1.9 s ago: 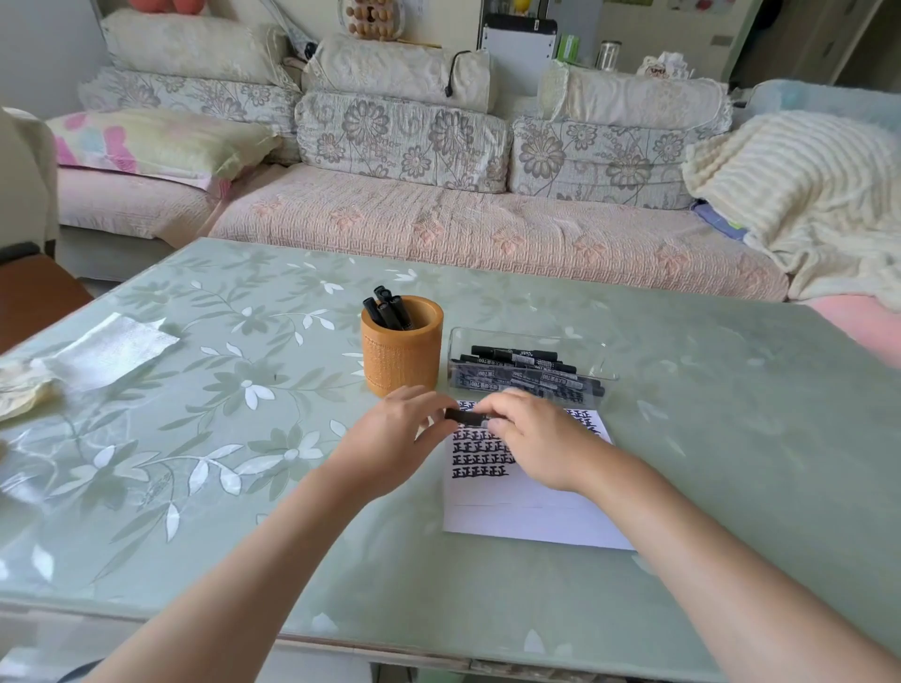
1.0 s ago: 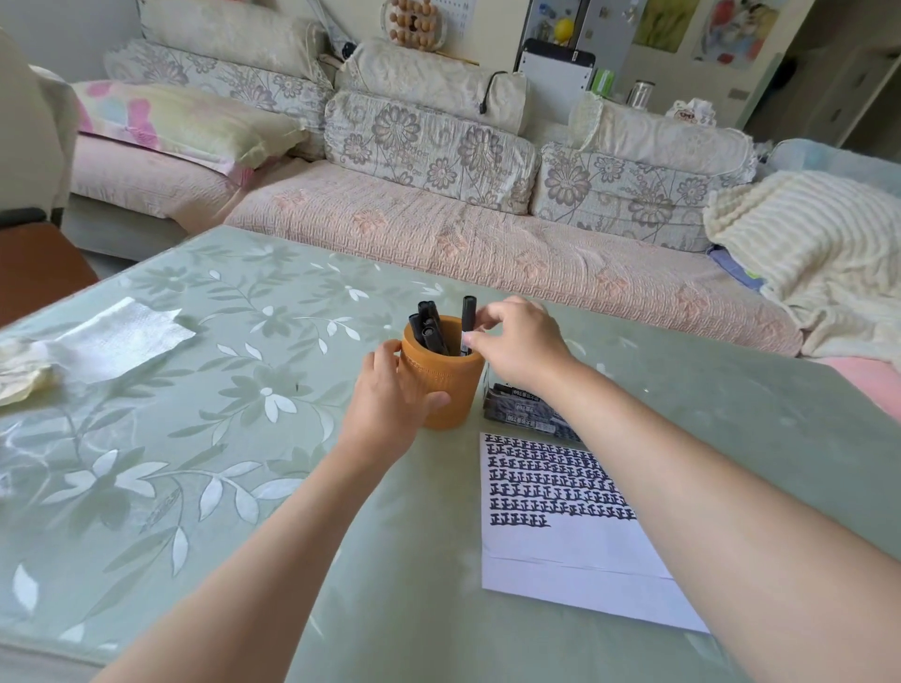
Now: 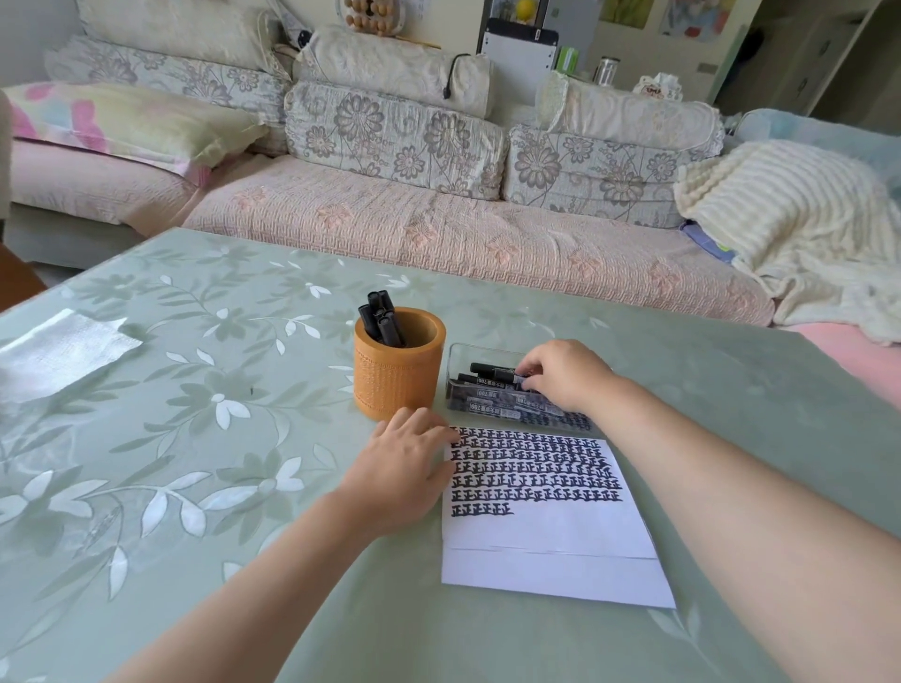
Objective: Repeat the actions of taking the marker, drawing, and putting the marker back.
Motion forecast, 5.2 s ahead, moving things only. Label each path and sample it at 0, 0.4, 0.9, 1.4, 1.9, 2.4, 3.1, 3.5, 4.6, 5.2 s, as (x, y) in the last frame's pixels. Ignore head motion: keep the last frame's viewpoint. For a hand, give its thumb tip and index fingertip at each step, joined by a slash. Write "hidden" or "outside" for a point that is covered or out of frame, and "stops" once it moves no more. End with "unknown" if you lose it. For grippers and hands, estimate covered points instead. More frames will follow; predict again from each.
black marker: (504, 375) (488, 374) (468, 368) (487, 400) (506, 438) (551, 443) (530, 473) (525, 469) (567, 454) (580, 481)
black marker cap: hidden hidden hidden hidden (559, 450) (562, 395) (520, 470) (514, 470) (429, 454) (431, 478)
left hand: (453, 455)/(458, 437) (454, 453)/(460, 435) (455, 453)/(462, 432) (455, 432)/(455, 392) (460, 433)/(466, 424) (530, 455)/(508, 464) (515, 474)/(515, 466) (513, 469)/(503, 475) (438, 453)/(432, 442) (515, 549)/(516, 546)
right hand: (525, 381)/(520, 373) (490, 381)/(486, 373) (469, 365)/(474, 359) (483, 395)/(473, 392) (535, 458)/(535, 438) (548, 417)/(536, 428) (534, 475)/(544, 492) (533, 473)/(539, 478) (572, 467)/(544, 460) (554, 482)/(548, 467)

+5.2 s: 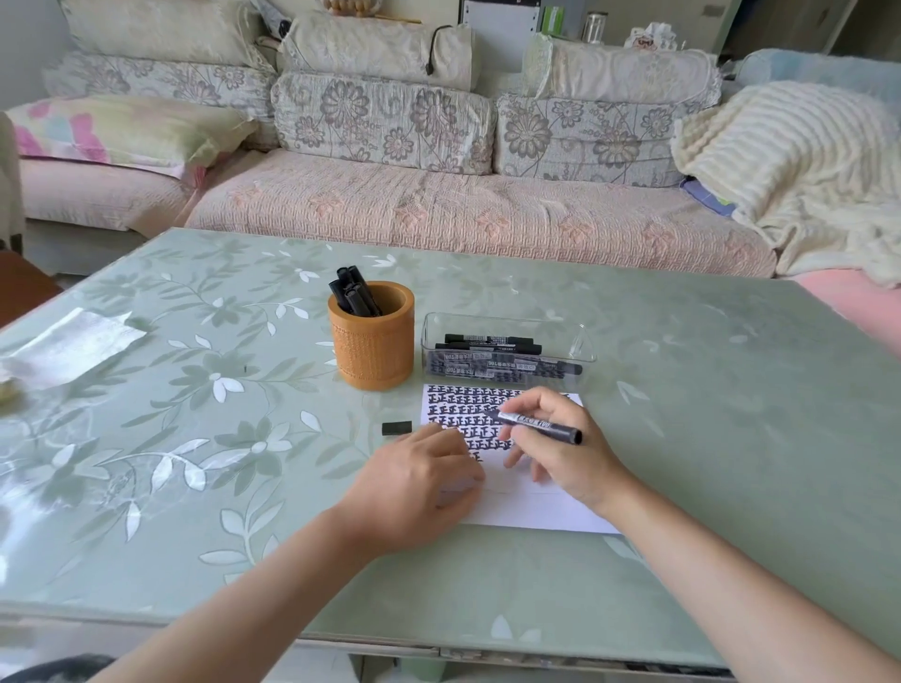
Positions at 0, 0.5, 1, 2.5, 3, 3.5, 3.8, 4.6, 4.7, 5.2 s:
black marker: (538, 425) (539, 444) (537, 449) (538, 416) (488, 402) (466, 409) (448, 422) (421, 397) (428, 385) (391, 260)
black marker cap: (397, 427) (397, 427) (397, 427) hidden (398, 424) (405, 410) (415, 423) (397, 391) (406, 381) (397, 228)
left hand: (477, 487)/(479, 486) (479, 485)/(483, 482) (479, 487)/(483, 482) (444, 437)/(452, 430) (397, 425)/(399, 416) (400, 417)/(405, 410) (410, 424)/(417, 422) (399, 393)/(406, 387) (394, 390)/(399, 380) (414, 410)/(426, 393)
right hand: (513, 427)/(507, 414) (500, 448)/(514, 449) (502, 450)/(521, 451) (506, 418)/(490, 402) (504, 419)/(496, 416) (477, 416)/(464, 405) (459, 430)/(447, 417) (428, 403)/(415, 395) (436, 388)/(423, 384) (393, 256)/(391, 251)

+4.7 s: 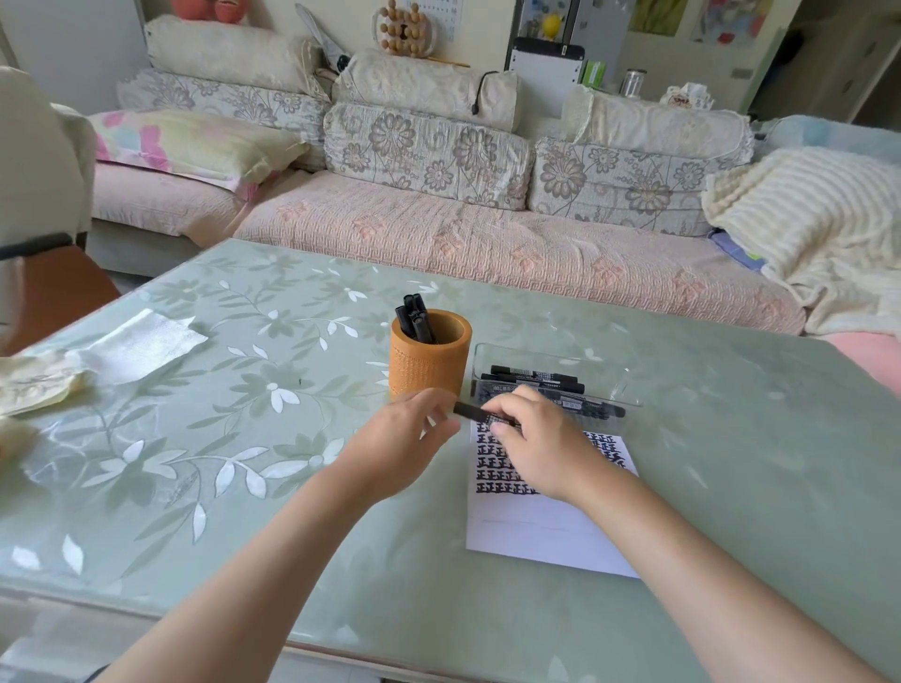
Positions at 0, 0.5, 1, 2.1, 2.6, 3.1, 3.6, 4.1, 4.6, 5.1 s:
black marker: (486, 415) (461, 293) (434, 319) (434, 319) hidden hidden hidden hidden hidden hidden
black marker: hidden hidden hidden (498, 365) (515, 434) (535, 422) (554, 420) (544, 455) (548, 451) (593, 444)
black marker cap: (466, 410) (471, 264) (433, 313) (433, 313) hidden hidden hidden hidden hidden hidden
black marker cap: hidden hidden hidden hidden hidden (582, 424) (548, 406) (531, 449) (538, 447) (475, 427)
left hand: (454, 418)/(458, 408) (467, 438)/(477, 423) (469, 435)/(476, 411) (477, 444)/(482, 419) (499, 441)/(506, 419) (492, 422)/(494, 421) (510, 418)/(515, 417) (532, 455)/(534, 445) (531, 443)/(532, 450) (469, 425)/(474, 429)
right hand: (493, 419)/(480, 414) (463, 289)/(462, 285) (455, 324)/(445, 310) (496, 355)/(491, 348) (516, 443)/(507, 417) (546, 434)/(553, 418) (550, 420)/(537, 418) (549, 455)/(566, 481) (558, 454)/(546, 445) (588, 443)/(572, 447)

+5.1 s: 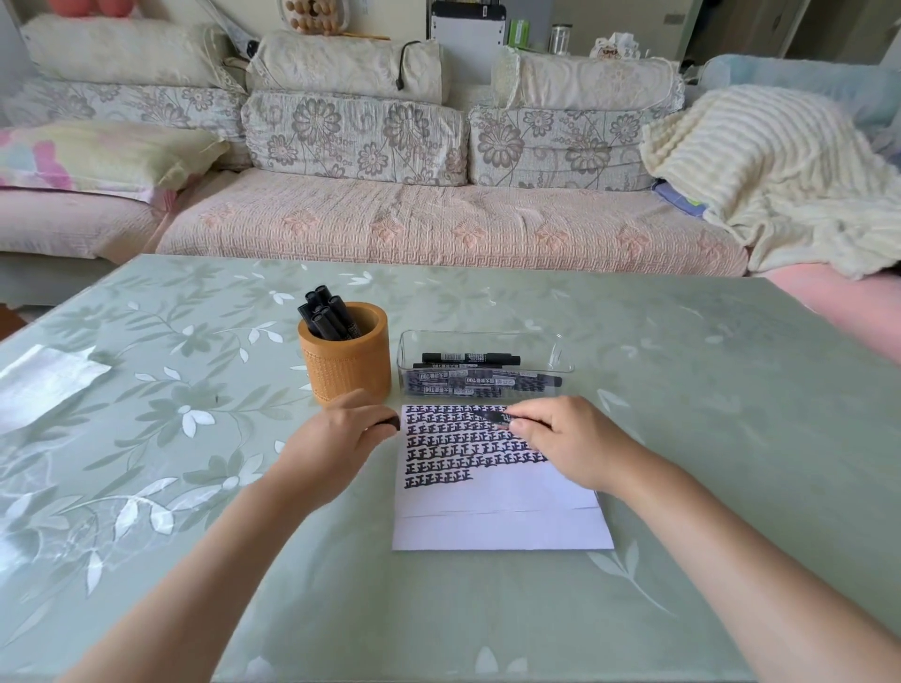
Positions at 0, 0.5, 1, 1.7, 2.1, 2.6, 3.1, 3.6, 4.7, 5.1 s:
black marker: (518, 420) (497, 405) (524, 438) (529, 462) (531, 465) (532, 465) (540, 456) (502, 422) (429, 418) (432, 431)
black marker cap: (393, 421) (382, 431) (379, 437) (379, 437) (379, 437) (379, 437) (379, 437) (379, 437) (389, 423) (398, 437)
left hand: (390, 420)/(398, 422) (388, 434)/(389, 420) (462, 505)/(466, 505) (465, 512)/(469, 513) (466, 511)/(470, 512) (466, 510)/(470, 510) (466, 510)/(472, 510) (392, 431)/(402, 420) (388, 427)/(396, 419) (396, 436)/(403, 431)
right hand: (512, 419)/(499, 426) (520, 420)/(476, 411) (501, 441)/(486, 428) (490, 465)/(509, 467) (493, 467)/(513, 467) (492, 470)/(509, 470) (498, 464)/(516, 463) (505, 430)/(462, 401) (460, 408)/(437, 403) (433, 439)/(428, 421)

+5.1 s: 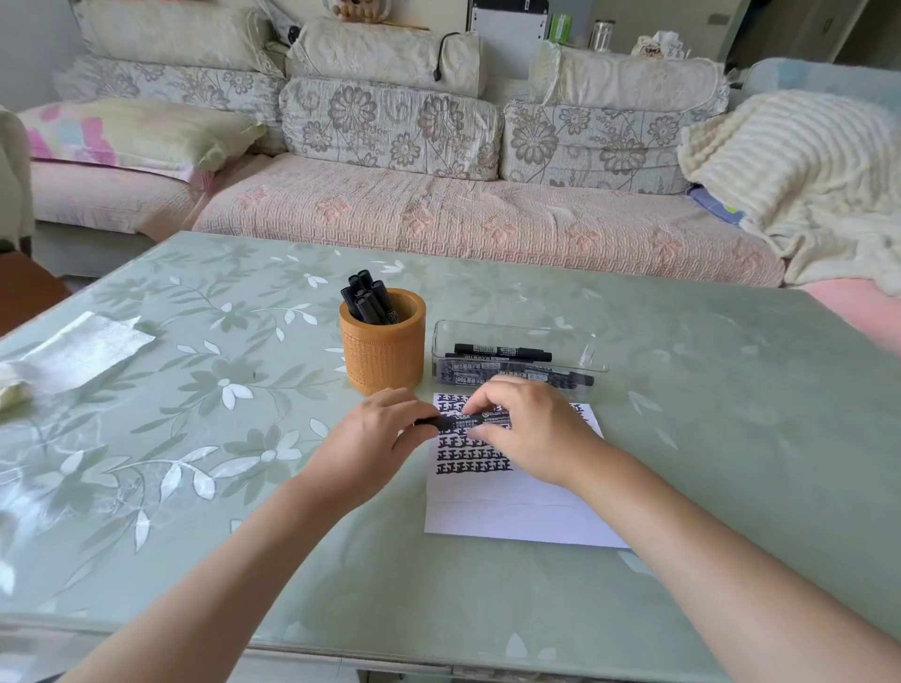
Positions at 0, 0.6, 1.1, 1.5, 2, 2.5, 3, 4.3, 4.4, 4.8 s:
black marker: (467, 420) (433, 397) (428, 269) (401, 291) stops
black marker: (503, 352) (503, 352) (503, 352) (503, 352) (503, 352) (492, 355) (491, 342) (543, 408) (519, 398) (504, 432)
black marker cap: (435, 423) (409, 395) (433, 233) (401, 278) (396, 288) stops
black marker cap: hidden hidden hidden hidden hidden hidden hidden (554, 363) (524, 386) (511, 428)
left hand: (433, 422)/(439, 418) (416, 397)/(421, 390) (417, 412)/(430, 403) (426, 413)/(437, 398) (425, 408)/(444, 402) (429, 411)/(444, 408) (428, 407)/(442, 394) (501, 424)/(508, 419) (497, 409)/(503, 387) (519, 430)/(524, 422)
right hand: (468, 427)/(464, 409) (446, 400)/(426, 388) (426, 267)/(425, 261) (395, 298)/(398, 293) (461, 309)/(439, 305) (487, 352)/(483, 348) (472, 337)/(469, 331) (554, 389)/(547, 400) (543, 404)/(532, 409) (540, 432)/(541, 448)

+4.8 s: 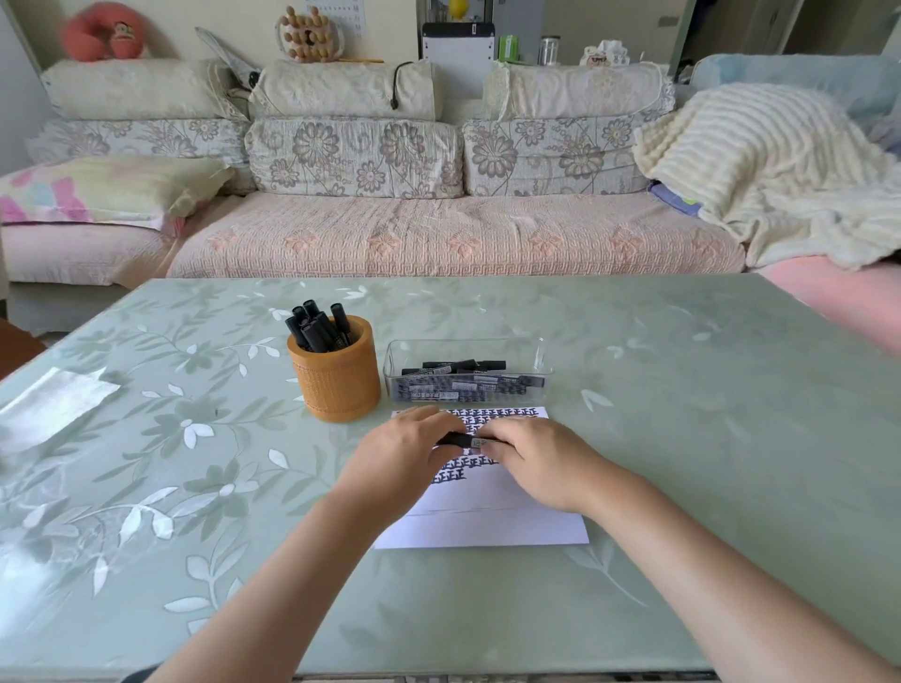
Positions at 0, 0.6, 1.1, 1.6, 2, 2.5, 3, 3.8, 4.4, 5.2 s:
black marker: (474, 442) (474, 440) (462, 441) (490, 432) (502, 435) (517, 457) (515, 462) (515, 468) (528, 454) (470, 429)
black marker cap: (453, 439) (455, 439) (440, 443) (370, 437) stops
left hand: (461, 440)/(465, 432) (457, 441)/(442, 450) (439, 445)/(439, 455) (381, 435)/(380, 429) (388, 429)/(395, 424) (458, 511)/(463, 510) (458, 511)/(464, 509) (458, 510)/(464, 510) (458, 512)/(465, 508) (372, 436)/(374, 421)
right hand: (482, 440)/(486, 455) (476, 438)/(487, 447) (471, 438)/(484, 448) (495, 431)/(473, 406) (531, 439)/(472, 418) (490, 462)/(491, 453) (483, 465)/(502, 467) (487, 472)/(504, 469) (493, 460)/(509, 459) (470, 416)/(455, 418)

